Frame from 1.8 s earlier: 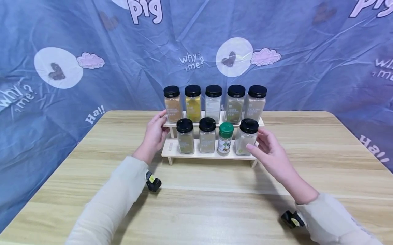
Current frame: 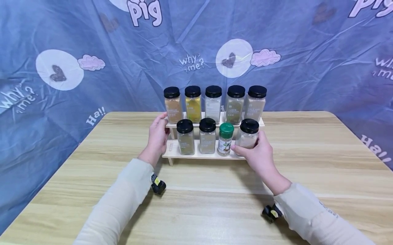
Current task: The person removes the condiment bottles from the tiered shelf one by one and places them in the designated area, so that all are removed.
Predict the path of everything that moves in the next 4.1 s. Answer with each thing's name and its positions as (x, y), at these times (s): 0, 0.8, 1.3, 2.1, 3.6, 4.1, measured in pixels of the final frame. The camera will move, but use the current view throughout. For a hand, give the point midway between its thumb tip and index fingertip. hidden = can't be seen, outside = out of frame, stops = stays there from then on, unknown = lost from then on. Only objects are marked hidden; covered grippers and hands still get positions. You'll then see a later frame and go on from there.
black-lidded jar of off-white powder: (247, 137) (255, 127) (266, 115) (286, 98) (281, 115) (276, 122)
right hand: (246, 141) (252, 129) (262, 117) (281, 98) (278, 116) (277, 125)

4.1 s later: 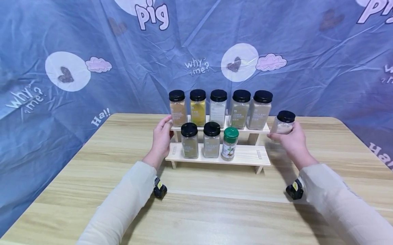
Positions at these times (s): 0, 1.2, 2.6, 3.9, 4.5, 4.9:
black-lidded jar of off-white powder: (282, 127) (280, 134) stops
right hand: (282, 130) (278, 136) (280, 123) (228, 146) stops

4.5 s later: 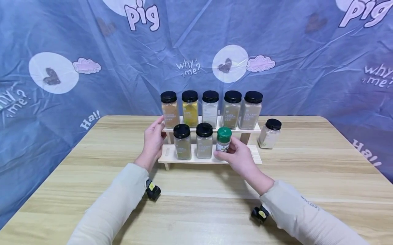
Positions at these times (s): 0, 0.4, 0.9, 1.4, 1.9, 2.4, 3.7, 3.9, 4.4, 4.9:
small green-capped spice bottle: (223, 143) (223, 143) (232, 141) (262, 128) (292, 117) (309, 118) (291, 135) (290, 135) (287, 136) (288, 137)
right hand: (221, 147) (221, 147) (231, 143) (256, 130) (287, 118) (305, 119) (292, 134) (291, 135) (288, 138) (292, 130)

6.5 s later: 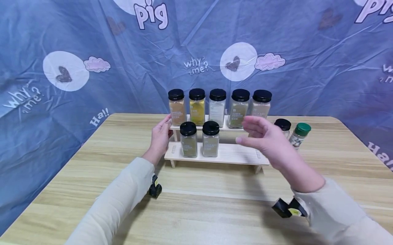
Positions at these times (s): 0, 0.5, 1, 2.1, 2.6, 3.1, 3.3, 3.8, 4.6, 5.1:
black-lidded jar of gray-brown powder: (211, 140) (211, 140) (211, 140) (211, 140) (213, 137) (223, 133) (226, 132) (236, 132) (264, 132) (284, 132)
right hand: (245, 128) (224, 138) (215, 143) (211, 142) (212, 140) (222, 135) (225, 134) (236, 133) (264, 132) (283, 132)

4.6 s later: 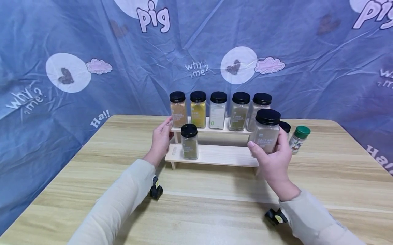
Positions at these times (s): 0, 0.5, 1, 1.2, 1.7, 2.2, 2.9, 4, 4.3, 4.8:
black-lidded jar of gray-brown powder: (265, 134) (284, 134) (307, 135) (316, 135) (325, 137) (330, 140) (325, 139) (316, 140) stops
right hand: (265, 134) (283, 134) (306, 134) (314, 136) (323, 139) (327, 142) (320, 142) (318, 141) (321, 135) (341, 120)

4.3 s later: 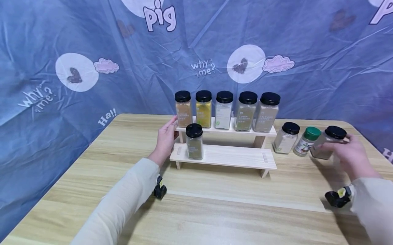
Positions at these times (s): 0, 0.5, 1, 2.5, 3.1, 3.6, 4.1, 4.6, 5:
black-lidded jar of olive-brown powder: (195, 142) (195, 142) (195, 142) (195, 142) (194, 140) (195, 140) (197, 136) (208, 128) (227, 123)
right hand: (332, 137) (355, 121) (331, 120) (205, 136) (194, 140) (194, 140) (194, 136) (204, 127) (222, 122)

